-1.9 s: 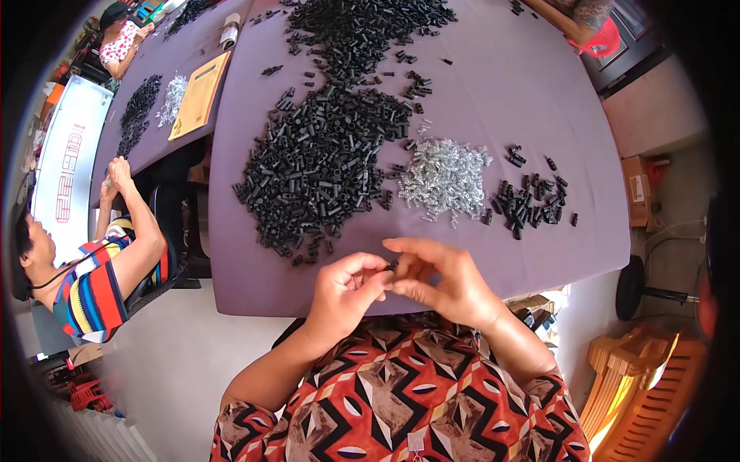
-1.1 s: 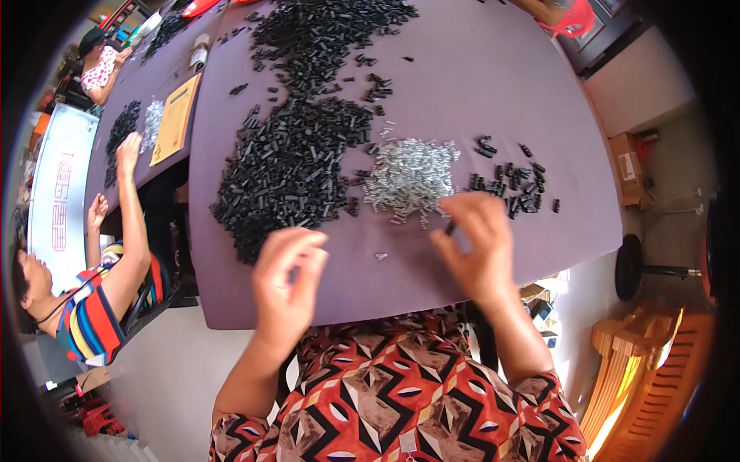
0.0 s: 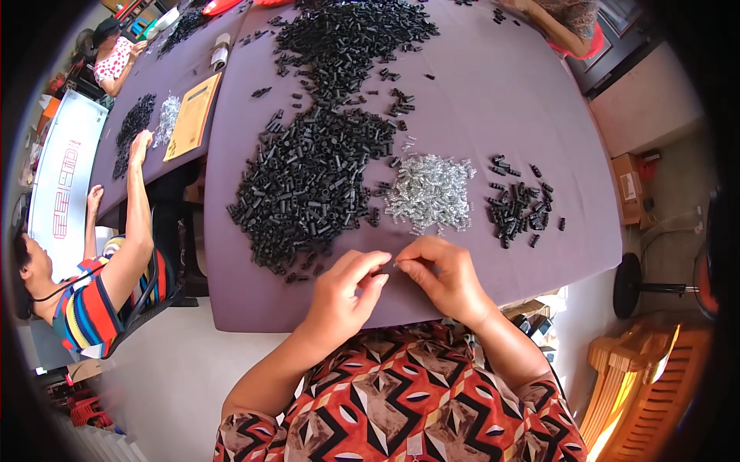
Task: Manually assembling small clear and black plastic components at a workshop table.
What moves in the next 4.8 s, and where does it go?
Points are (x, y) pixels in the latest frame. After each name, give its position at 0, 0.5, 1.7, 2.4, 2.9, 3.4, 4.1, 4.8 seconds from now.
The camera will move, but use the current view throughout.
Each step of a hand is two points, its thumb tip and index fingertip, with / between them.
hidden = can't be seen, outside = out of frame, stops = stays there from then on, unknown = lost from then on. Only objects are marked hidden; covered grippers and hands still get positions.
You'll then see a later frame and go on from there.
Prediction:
small black plastic tube: hidden hidden hidden hidden (390, 252) (380, 265) (380, 272) (383, 273)
left hand: (382, 278)/(381, 264) (388, 262)/(390, 255) (371, 219)/(377, 213) (381, 243)/(376, 237) (393, 260)/(388, 251) (382, 273)/(378, 262) (384, 281)/(381, 270) (378, 278)/(383, 271)
right hand: (404, 266)/(403, 261) (399, 259)/(401, 255) (402, 263)/(399, 260) (411, 251)/(414, 245) (401, 249)/(401, 246) (401, 249)/(401, 247) (391, 278)/(389, 273) (392, 277)/(388, 272)

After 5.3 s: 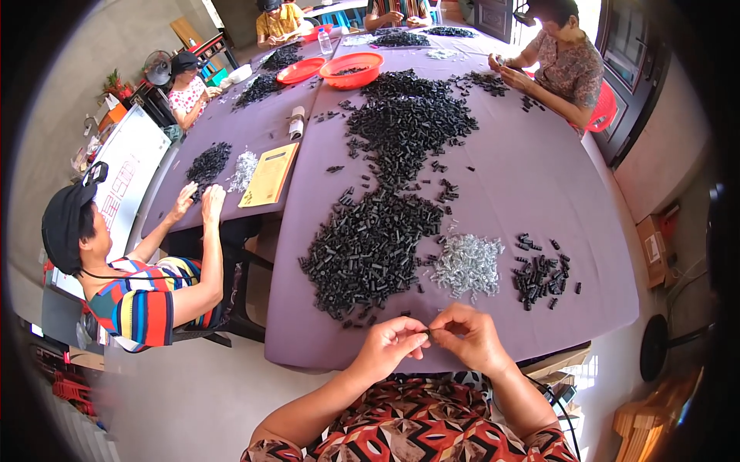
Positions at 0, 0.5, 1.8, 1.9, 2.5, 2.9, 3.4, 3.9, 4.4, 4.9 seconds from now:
small black plastic tube: (425, 333) (426, 340) (425, 345) (423, 342) (423, 346) (424, 344) (421, 337) (420, 342) (410, 352) (394, 338)
small black plastic cap: (406, 313) (406, 313) (406, 313) (406, 313) (406, 313) (406, 313) (406, 313) (406, 313) (406, 313) (412, 329)
left hand: (421, 337)/(426, 333) (426, 348)/(431, 341) (422, 353)/(424, 346) (418, 348)/(422, 340) (420, 354)/(424, 344) (423, 351)/(426, 338) (413, 333)/(420, 334) (411, 343)/(418, 342) (405, 359)/(410, 354) (392, 344)/(396, 338)
right hand: (433, 336)/(432, 330) (432, 341)/(431, 336) (435, 347)/(433, 344) (438, 348)/(432, 345) (440, 347)/(437, 338) (433, 351)/(431, 344) (435, 346)/(431, 338) (428, 346)/(423, 336) (413, 356)/(413, 350) (413, 322)/(410, 311)

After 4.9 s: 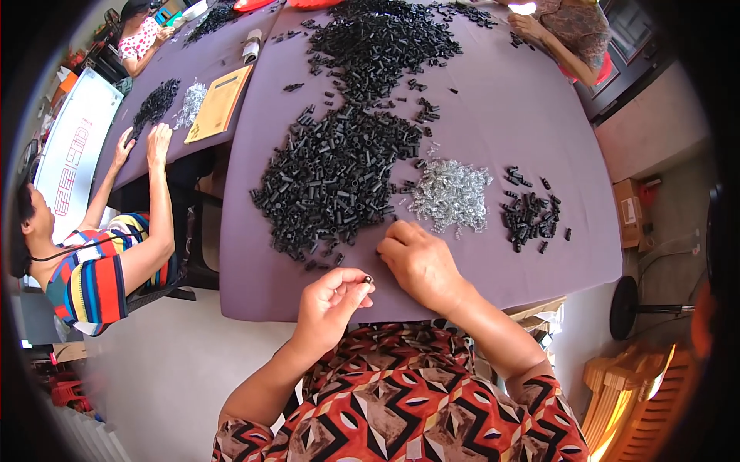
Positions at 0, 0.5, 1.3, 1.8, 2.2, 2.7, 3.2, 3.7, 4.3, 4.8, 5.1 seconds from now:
small black plastic tube: (367, 280) (390, 291) hidden hidden hidden hidden hidden hidden hidden hidden hidden
small black plastic cap: (388, 269) (398, 290) hidden hidden hidden hidden hidden hidden hidden hidden hidden
left hand: (365, 288)/(369, 280) (386, 298)/(389, 289) (391, 295)/(398, 292) (402, 303)/(413, 298) (337, 265)/(328, 260) (377, 278)/(374, 271) (392, 285)/(397, 277) (373, 274)/(377, 266) stops
right hand: (388, 259)/(384, 246) (407, 295)/(403, 286) (392, 307)/(389, 272) (401, 311)/(401, 281) (504, 241)/(514, 209) (418, 260)/(419, 252) (415, 285)/(408, 276) (411, 217)/(406, 208) (389, 219)/(392, 215) (387, 231)/(382, 220) (380, 239)/(378, 226)

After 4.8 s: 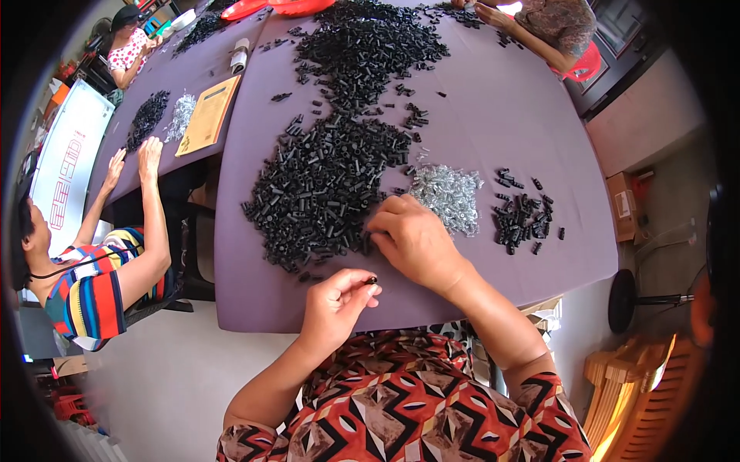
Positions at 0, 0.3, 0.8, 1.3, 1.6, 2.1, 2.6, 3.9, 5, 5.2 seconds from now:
small black plastic tube: (371, 281) (372, 280) (371, 281) (359, 284) (358, 283) (360, 282) (385, 289) (396, 304) (404, 297) (396, 290)
left hand: (372, 288)/(374, 278) (371, 288)/(373, 276) (370, 290)/(372, 280) (358, 290)/(360, 280) (357, 290)/(360, 280) (358, 288)/(361, 278) (382, 296)/(385, 287) (392, 311)/(394, 314) (397, 306)/(404, 303) (394, 298)/(398, 293)
right hand: (380, 239)/(375, 228) (374, 248)/(371, 235) (442, 240)/(440, 235) (382, 248)/(379, 241) (360, 260)/(362, 256) (379, 254)/(367, 242) (397, 286)/(392, 280) (410, 311)/(397, 271) (396, 318)/(389, 280) (393, 316)/(384, 278)

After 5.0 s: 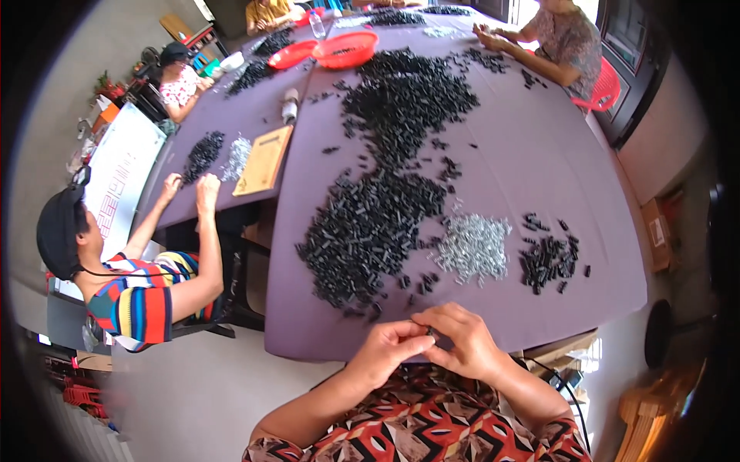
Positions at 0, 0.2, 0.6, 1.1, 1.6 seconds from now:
right hand: (424, 350)/(419, 317) (421, 348)/(415, 314) (429, 330)/(430, 321) (433, 332)/(430, 324) (435, 340)/(428, 336)

